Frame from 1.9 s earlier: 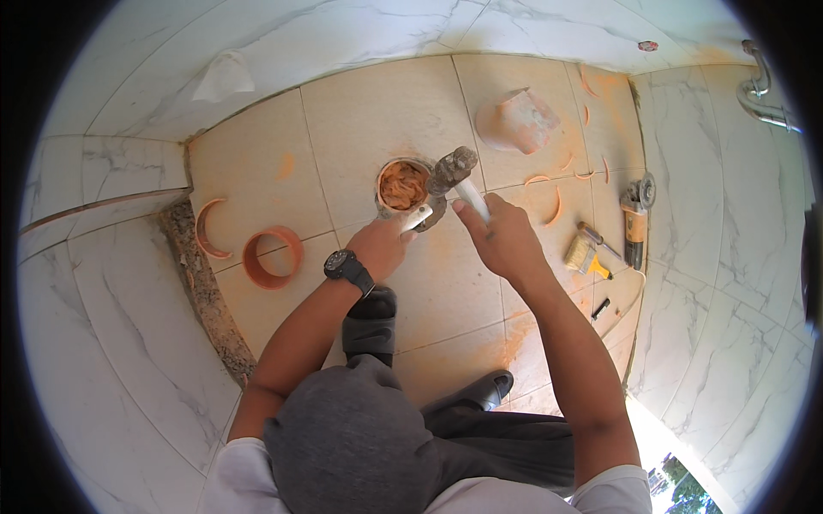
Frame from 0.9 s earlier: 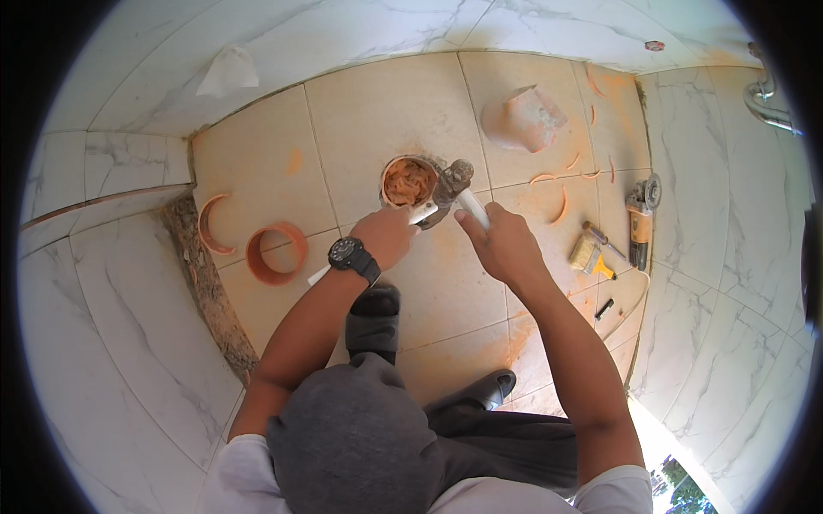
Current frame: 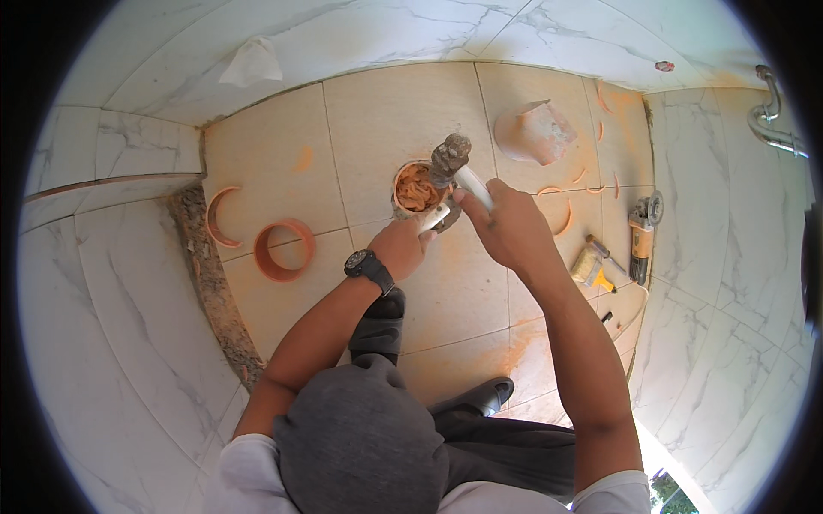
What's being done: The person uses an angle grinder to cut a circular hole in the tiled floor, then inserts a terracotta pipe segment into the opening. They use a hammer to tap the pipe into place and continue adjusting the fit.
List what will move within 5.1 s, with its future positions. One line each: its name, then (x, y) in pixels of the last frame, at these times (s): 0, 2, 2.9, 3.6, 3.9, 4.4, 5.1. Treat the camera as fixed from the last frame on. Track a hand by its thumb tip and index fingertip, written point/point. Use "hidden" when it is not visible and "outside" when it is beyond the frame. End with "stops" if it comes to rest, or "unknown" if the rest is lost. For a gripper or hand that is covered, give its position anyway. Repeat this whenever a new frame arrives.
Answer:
white-handled hammer: (472, 184) (558, 303) (459, 244) (455, 241) (458, 233) (440, 238) (433, 232)
white pipe-handled chisel: (424, 225) (403, 249) (393, 235) (388, 227) stops
left hand: (432, 233)/(421, 218) (404, 248)/(404, 235) (397, 243)/(388, 231) (392, 237)/(383, 224) stops
right hand: (460, 197)/(490, 213) (551, 308)/(565, 303) (445, 251)/(468, 256) (444, 250)/(465, 260) (445, 241)/(466, 252) (432, 246)/(458, 255) (425, 243)/(452, 251)

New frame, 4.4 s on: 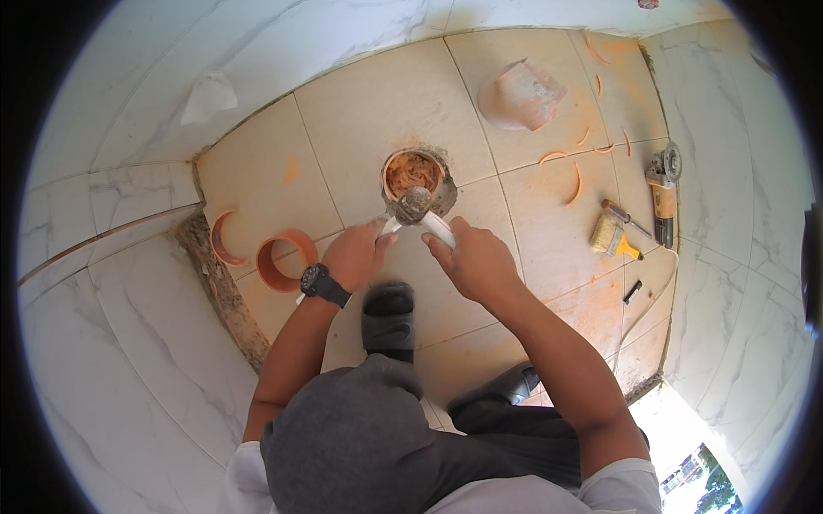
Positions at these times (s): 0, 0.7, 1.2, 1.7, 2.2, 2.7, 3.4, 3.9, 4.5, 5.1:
white-handled hammer: (436, 226) (427, 222) (444, 219) (442, 215) (454, 219) (449, 231) (473, 221) (569, 243) (578, 267) (575, 270)
white pipe-handled chisel: (386, 230) (384, 227) (387, 226) (391, 222) (387, 221) (393, 225) (374, 213) (440, 302) (481, 312) (481, 312)
left hand: (392, 235)/(383, 222) (390, 232)/(382, 221) (392, 232)/(383, 222) (394, 231)/(382, 224) (388, 230)/(381, 221) (394, 237)/(384, 222) (382, 227)/(370, 210) (468, 327)/(482, 310) (401, 236)/(400, 218) (425, 246)/(419, 180)
right hand: (428, 236)/(459, 241) (419, 235)/(452, 238) (432, 231)/(462, 241) (427, 226)/(456, 238) (440, 230)/(464, 244) (437, 237)/(456, 252) (458, 226)/(475, 246) (561, 251)/(577, 247) (569, 271)/(582, 263) (564, 269)/(574, 260)

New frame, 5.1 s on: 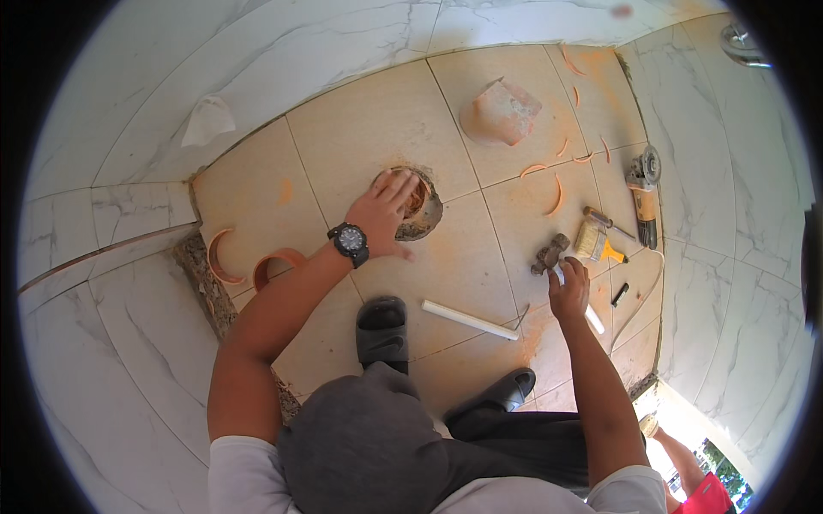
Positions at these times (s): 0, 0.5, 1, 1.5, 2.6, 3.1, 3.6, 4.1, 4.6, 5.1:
terracotta pipe ring: (278, 270) (278, 270) (278, 270) (278, 270) (296, 272) (409, 206) stops
left hand: (414, 257)/(406, 194) (427, 267)/(423, 218) (417, 261)/(417, 216) (408, 257)/(420, 201) (303, 298)/(283, 240) (416, 234)/(397, 172) (416, 234)/(405, 173) (410, 244)/(403, 171) (411, 243)/(413, 171) (412, 244)/(416, 172)

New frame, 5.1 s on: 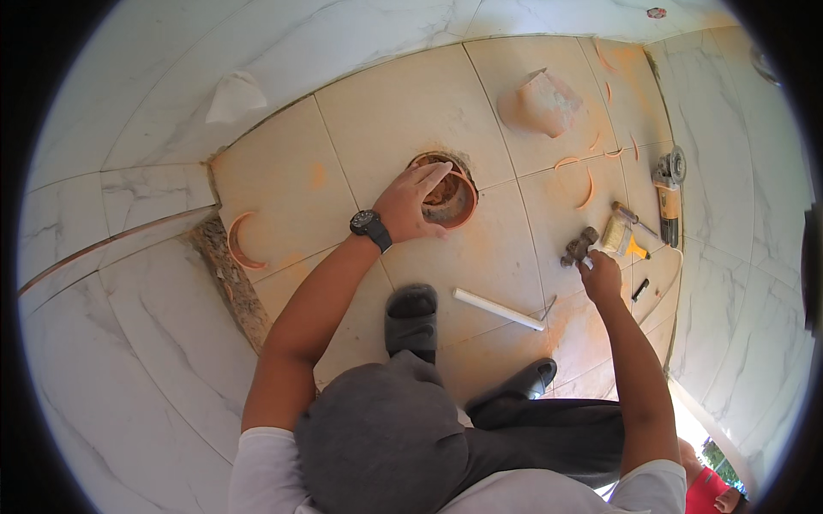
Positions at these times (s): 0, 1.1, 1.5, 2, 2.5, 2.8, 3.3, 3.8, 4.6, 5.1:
white-handled hammer: (589, 263) (588, 261) (586, 278) (584, 300) stops
terracotta pipe ring: (446, 198) (447, 196) (329, 231) (292, 300) stops
yellow angle grinder: (670, 198) (670, 198) (670, 198) (668, 197) (669, 202) (548, 262) (454, 235) (456, 226) stops
left hand: (444, 235)/(451, 162) (444, 221)/(443, 155) (353, 249)/(326, 206) (313, 316)/(255, 294) (424, 297)/(410, 259) (528, 294)/(528, 263) (469, 226)/(467, 224) (476, 215)/(476, 217) stops
right hand: (577, 265)/(589, 261) (575, 264)/(585, 257) (575, 278)/(584, 269) (663, 216)/(676, 218) (658, 235)/(666, 235) (552, 316)/(559, 296) (471, 305)/(486, 282) (482, 281)/(503, 261) stops

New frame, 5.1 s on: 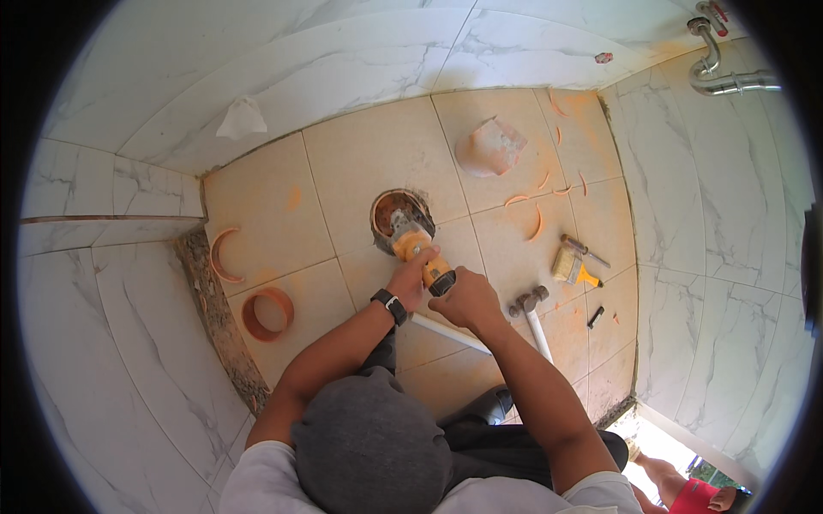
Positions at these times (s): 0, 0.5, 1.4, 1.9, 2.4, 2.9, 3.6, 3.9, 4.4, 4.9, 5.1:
yellow angle grinder: (415, 249) (417, 248) (415, 248) (415, 248) (415, 250) (406, 251) (415, 248) (415, 251) (425, 261) (423, 270) (420, 269)
left hand: (434, 248)/(434, 249) (433, 248)/(432, 250) (432, 248)/(431, 250) (432, 248)/(430, 251) (434, 250)/(433, 252) (420, 253)/(421, 255) (430, 249)/(428, 251) (431, 253)/(430, 255) (441, 264)/(437, 260) (436, 275)/(434, 269) (430, 275)/(429, 269)
right hand: (436, 304)/(457, 288) (435, 304)/(457, 289) (435, 304)/(457, 289) (433, 304)/(456, 290) (431, 306)/(454, 291) (418, 310)/(445, 295) (427, 303)/(451, 292) (422, 307)/(451, 295) (436, 328)/(452, 304) (422, 345)/(434, 320) (426, 354)/(434, 318)

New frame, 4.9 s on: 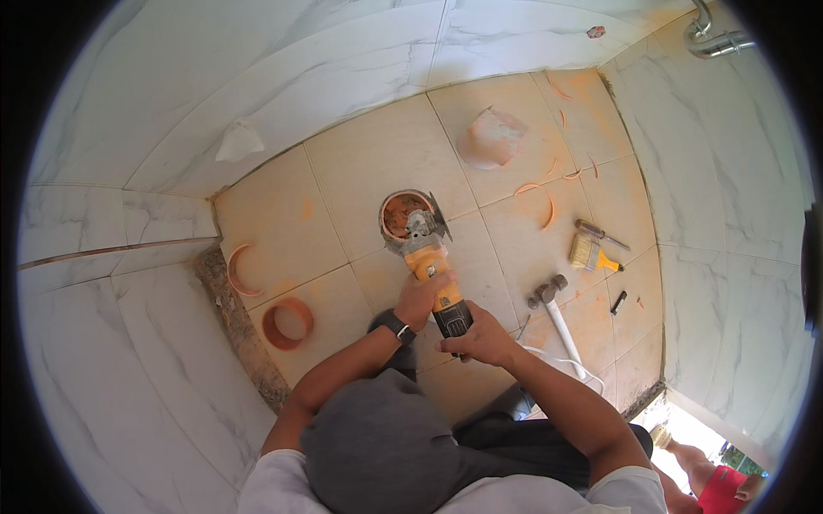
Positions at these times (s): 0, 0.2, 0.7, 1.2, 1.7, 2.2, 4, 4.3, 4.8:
terracotta pipe ring: (287, 324) (287, 324) (287, 324) (287, 324) (286, 327) (391, 241) (417, 231) stops
yellow angle grinder: (432, 270) (428, 270) (408, 264) (591, 243) (634, 205) stops
left hand: (450, 273)/(448, 267) (443, 273)/(443, 267) (410, 267)/(420, 263) (342, 280)/(329, 251) (302, 352)/(261, 306) (383, 276)/(361, 213) (421, 262)/(419, 203) (415, 262)/(409, 195) (401, 266)/(383, 206)
right hand: (440, 345)/(451, 318) (444, 354)/(451, 317) (438, 345)/(431, 303) (579, 286)/(590, 271) (624, 234)/(636, 230) (629, 232)/(646, 222) (440, 237)/(441, 214) (445, 244)/(449, 227) (540, 320)/(555, 308)

